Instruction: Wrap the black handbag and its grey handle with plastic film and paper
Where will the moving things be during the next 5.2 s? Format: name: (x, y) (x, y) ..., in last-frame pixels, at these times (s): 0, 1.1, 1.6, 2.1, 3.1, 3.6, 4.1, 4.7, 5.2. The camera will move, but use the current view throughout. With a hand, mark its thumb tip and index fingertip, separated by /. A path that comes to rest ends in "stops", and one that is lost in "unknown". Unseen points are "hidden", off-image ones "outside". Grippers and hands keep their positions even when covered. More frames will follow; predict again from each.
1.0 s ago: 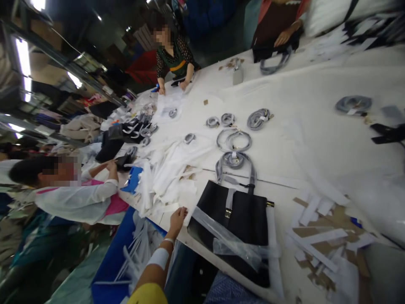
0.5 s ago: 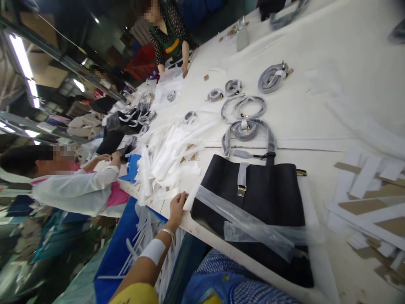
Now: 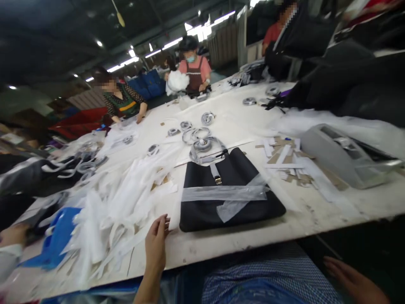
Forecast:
black handbag with grey clasp strap: (227, 193) (224, 201) (227, 203) (229, 205) (233, 199) (231, 198) (224, 210) (230, 205) (228, 208)
translucent plastic film strip: (225, 196) (225, 197) (226, 201) (226, 205) (243, 201) (241, 199) (229, 189) (237, 190) (230, 187)
left hand: (163, 219)/(166, 217) (185, 209)/(180, 200) unknown
right hand: (327, 254)/(323, 261) (270, 193)/(268, 190) unknown

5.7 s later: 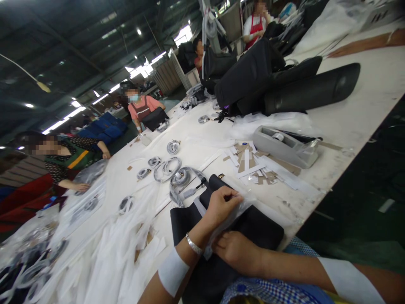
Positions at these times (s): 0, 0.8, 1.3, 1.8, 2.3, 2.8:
black handbag with grey clasp strap: (225, 236) (224, 230) (231, 220) (231, 217) (230, 220) (229, 220)
translucent plastic film strip: (223, 226) (203, 242) (208, 231) (209, 226) (206, 229) (203, 229)
left hand: (241, 197)/(240, 198) (244, 198)/(243, 199) (248, 198)/(251, 191) (249, 199)/(256, 195) stops
right hand: (218, 249)/(212, 248) (222, 260)/(213, 262) unknown

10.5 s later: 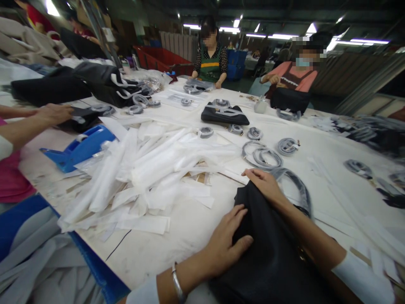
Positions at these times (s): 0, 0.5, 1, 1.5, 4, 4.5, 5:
black handbag with gold clasp: (272, 249) (274, 254) (323, 292) outside outside outside outside
left hand: (252, 241)/(248, 213) (254, 219)/(253, 212) (245, 225)/(252, 217) (257, 255)/(252, 252) outside/(230, 238) outside/(225, 238) (251, 296)/(222, 237)
right hand: (244, 170)/(242, 177) (247, 179)/(246, 180) outside/(280, 263) outside/(269, 292) unknown

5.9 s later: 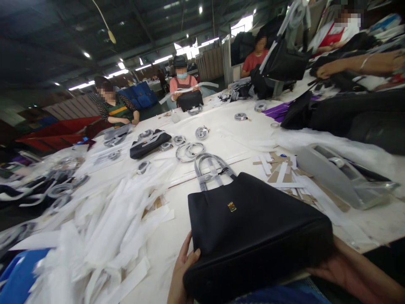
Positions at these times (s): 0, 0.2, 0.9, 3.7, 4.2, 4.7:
black handbag with gold clasp: (253, 232) (251, 232) (251, 226) (225, 234) (225, 237) (231, 238)
left hand: (201, 246)/(191, 231) (200, 250)/(200, 233) (211, 252)/(210, 230) unknown
right hand: (316, 228)/(298, 225) (321, 234)/(287, 226) (268, 250)/(257, 234) (277, 260)/(271, 213) (280, 259)/(274, 232) (259, 208)/(255, 188)

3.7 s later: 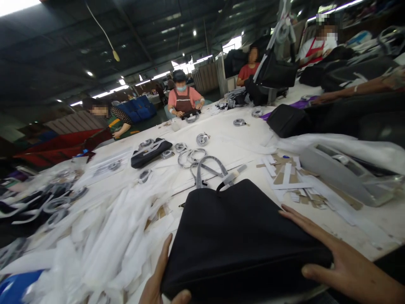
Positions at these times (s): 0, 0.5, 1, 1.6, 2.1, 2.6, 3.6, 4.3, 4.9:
black handbag with gold clasp: (237, 241) (237, 243) (243, 244) (237, 245) (244, 250) (240, 244) (242, 249) (243, 250) (244, 254)
right hand: (297, 265)/(283, 213) (300, 263)/(289, 234) (270, 209)/(263, 189) (269, 218)/(264, 194) (308, 240)/(287, 224) (283, 233)/(290, 243) (291, 241)/(283, 225) (276, 225)/(274, 207) (253, 264)/(240, 238)

